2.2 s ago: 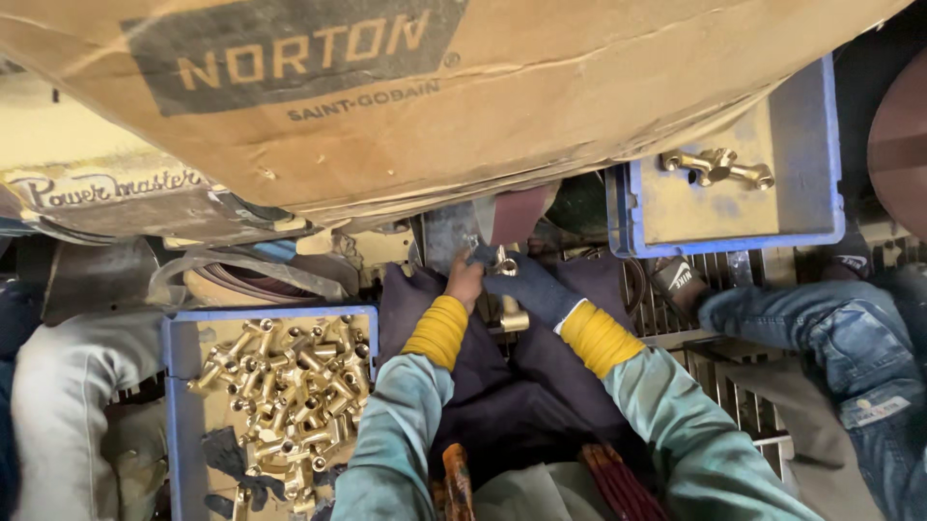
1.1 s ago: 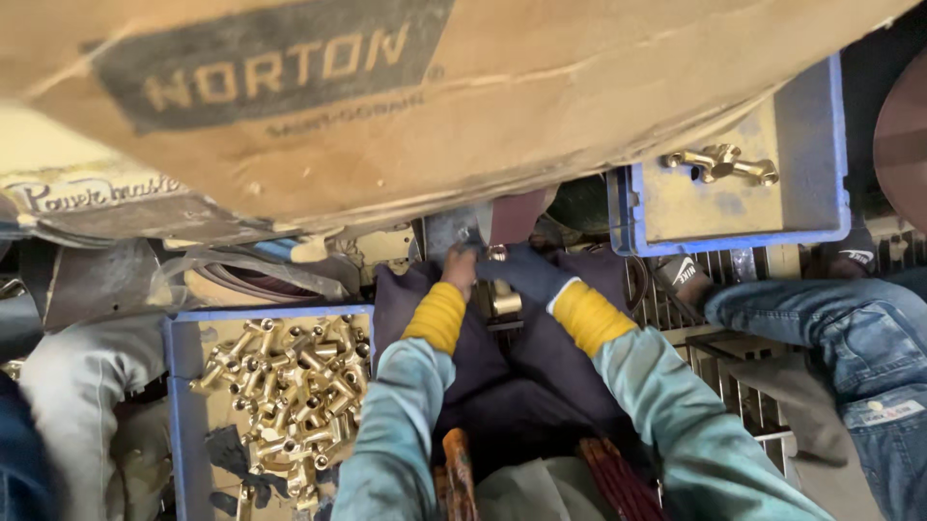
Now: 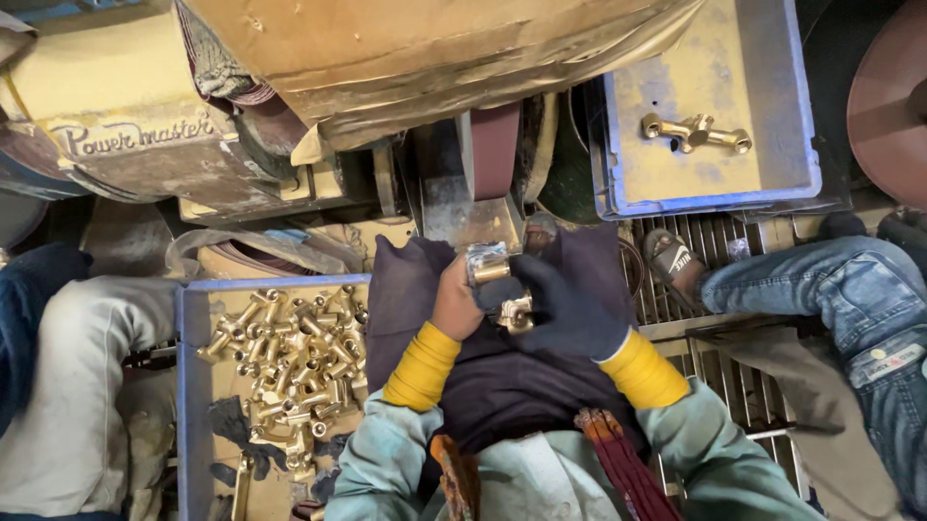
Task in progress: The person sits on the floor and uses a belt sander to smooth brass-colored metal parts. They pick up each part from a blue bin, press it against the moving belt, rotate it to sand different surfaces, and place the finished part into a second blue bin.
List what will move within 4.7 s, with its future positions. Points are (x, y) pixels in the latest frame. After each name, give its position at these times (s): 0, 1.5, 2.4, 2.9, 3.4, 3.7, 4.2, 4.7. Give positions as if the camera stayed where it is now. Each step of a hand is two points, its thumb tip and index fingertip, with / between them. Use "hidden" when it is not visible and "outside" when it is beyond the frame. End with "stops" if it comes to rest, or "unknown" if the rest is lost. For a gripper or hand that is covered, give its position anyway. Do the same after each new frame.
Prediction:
brass faucet body: (505, 297) (498, 242) (501, 234) (541, 244) (511, 293) (492, 250) (494, 236) (490, 243)
left hand: (512, 284)/(504, 258) (482, 221)/(483, 209) (484, 211)/(488, 196) (495, 281)/(490, 252) (510, 286)/(499, 256) (479, 224)/(482, 212) (480, 218)/(483, 208) (473, 225)/(475, 208)
right hand: (515, 332)/(508, 276) (483, 255)/(488, 220) (489, 249)/(492, 212) (517, 265)/(547, 224) (498, 311)/(498, 271) (474, 271)/(482, 237) (476, 244)/(473, 209) (474, 256)/(483, 225)

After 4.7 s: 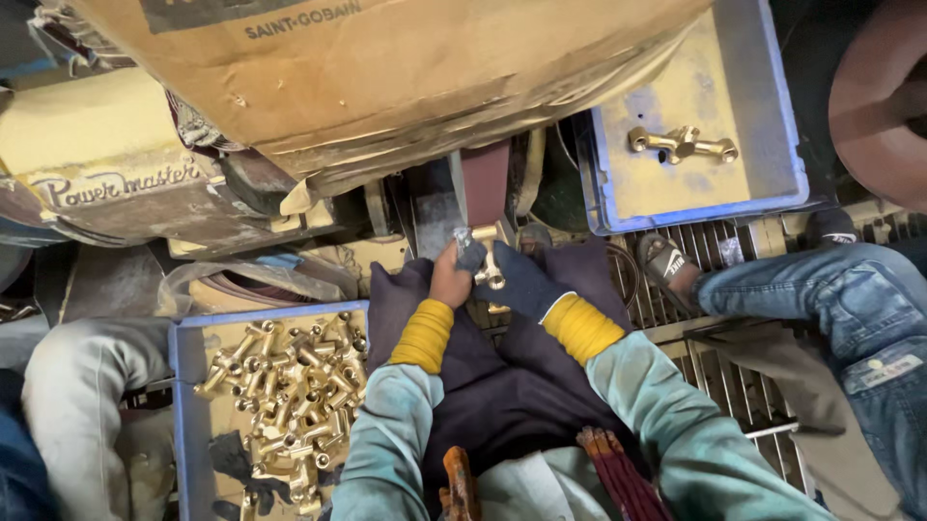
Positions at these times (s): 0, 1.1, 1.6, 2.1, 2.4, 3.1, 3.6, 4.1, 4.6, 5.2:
brass faucet body: (491, 272) (497, 272) (496, 249) (494, 272) (539, 370) (496, 285) (496, 264) (495, 266) (501, 272) (495, 274)
left hand: (474, 253)/(474, 235) (480, 249)/(479, 235) (472, 244)/(470, 233) (478, 250)/(479, 240) (501, 332)/(498, 295) (473, 270)/(474, 244) (472, 249)/(478, 231) (471, 249)/(469, 228) (475, 259)/(483, 237) (478, 247)/(479, 238)
right hand: (476, 288)/(484, 255) (482, 290)/(487, 260) (478, 256)/(475, 245) (480, 300)/(484, 264) (509, 399)/(488, 343) (487, 311)/(486, 272) (483, 273)/(473, 240) (483, 277)/(477, 246) (489, 283)/(481, 247) (484, 291)/(479, 254)

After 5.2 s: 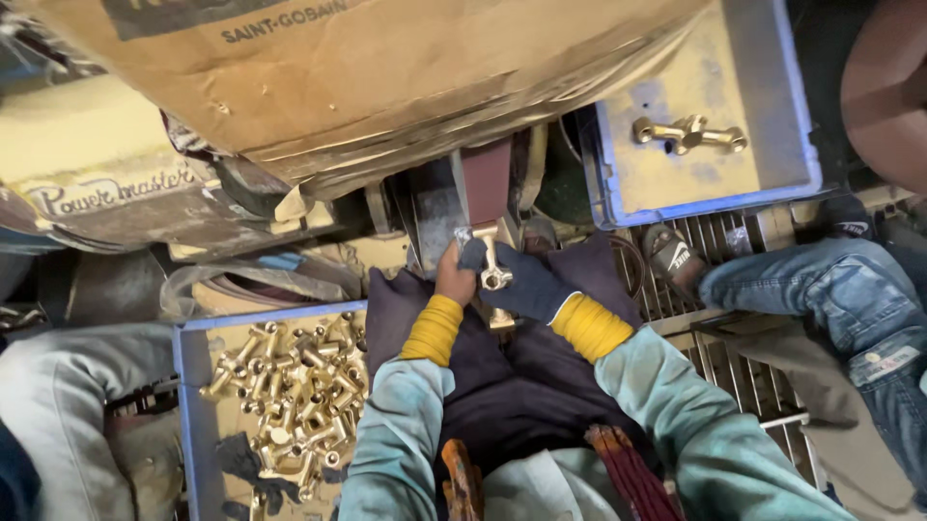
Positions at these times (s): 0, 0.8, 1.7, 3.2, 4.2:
brass faucet body: (494, 276) (551, 333) (519, 201) (570, 302) (519, 197)
left hand: (477, 249)/(477, 239) (488, 350)/(492, 310) (491, 257)/(497, 249) (509, 346)/(503, 307) (492, 250)/(496, 238)
right hand: (484, 294)/(478, 256) (568, 328)/(554, 318) (517, 197)/(508, 199) (596, 285)/(576, 292) (520, 192)/(514, 193)

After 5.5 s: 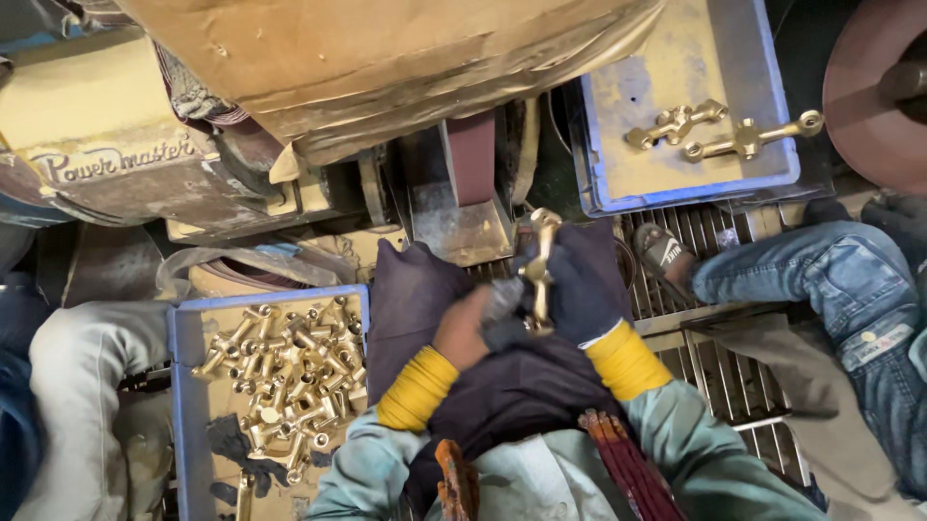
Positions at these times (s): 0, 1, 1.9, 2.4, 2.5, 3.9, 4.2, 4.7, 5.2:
brass faucet body: (540, 271) (522, 183) (524, 183) (539, 227) (544, 245) (525, 162) (525, 170) (523, 178) (537, 305)
left hand: (503, 319)/(502, 288) (488, 223)/(489, 211) (487, 204)/(492, 210) (486, 255)/(483, 227) (485, 270)/(480, 233) (493, 212)/(497, 211) (491, 201)/(495, 207) (487, 195)/(491, 203) (486, 336)/(479, 286)
right hand: (533, 286)/(534, 272) (522, 184)/(517, 169) (507, 193)/(510, 185) (526, 242)/(521, 211) (530, 254)/(534, 214) (518, 155)/(513, 157) (525, 164)/(519, 166) (517, 173)/(510, 175) (512, 347)/(509, 306)

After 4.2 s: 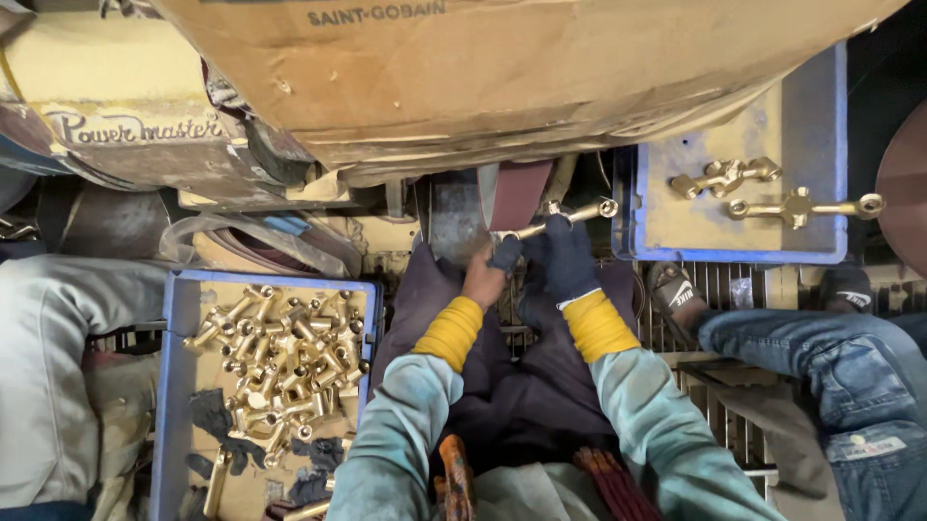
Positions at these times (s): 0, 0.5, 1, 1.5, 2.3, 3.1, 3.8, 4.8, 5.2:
brass faucet body: (553, 220) (550, 228) (554, 380) (397, 350) hidden hidden hidden hidden hidden
brass faucet body: (723, 177) (723, 177) (723, 177) (721, 181) (718, 188) (724, 315) (523, 345) (500, 300) (506, 301)
left hand: (513, 244)/(515, 249) (510, 237)/(512, 244) (497, 401)/(495, 346) (349, 380)/(367, 376) (321, 367)/(337, 356) (465, 373)/(471, 347) (509, 344)/(513, 317) (489, 276)/(493, 271) (488, 277)/(497, 261)
right hand: (556, 217)/(548, 215) (547, 227)/(538, 224) (523, 420)/(528, 381) (541, 399)/(535, 356) (715, 218)/(739, 165) (763, 310)/(740, 294) (506, 387)/(514, 349) (481, 319)/(489, 287) (485, 320)/(491, 290)

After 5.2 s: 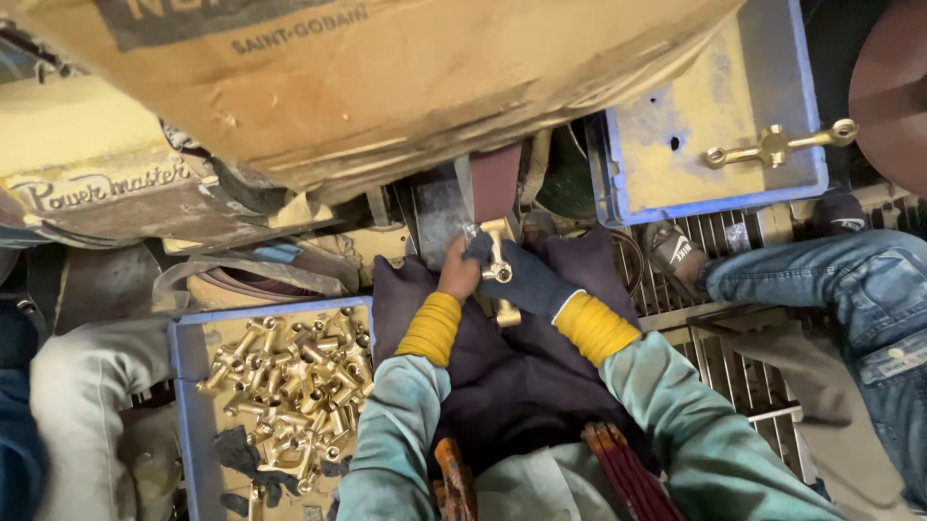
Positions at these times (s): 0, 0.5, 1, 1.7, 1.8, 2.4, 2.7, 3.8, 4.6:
brass faucet body: (500, 271) (501, 249) (499, 275) (499, 266) (501, 277) (525, 363) (511, 327) (497, 265) (499, 248)
left hand: (479, 250)/(485, 234) (479, 237)/(479, 223) (480, 259)/(483, 238) (478, 249)/(479, 235) (482, 250)/(484, 242) (518, 342)/(514, 319) (503, 313)/(498, 285) (478, 243)/(482, 232) (479, 235)/(478, 225)
right hand: (481, 289)/(482, 260) (485, 250)/(476, 248) (483, 292)/(486, 262) (487, 280)/(492, 260) (484, 293)/(494, 268) (535, 402)/(540, 324) (500, 356)/(498, 307) (483, 279)/(476, 253) (484, 252)/(478, 242)

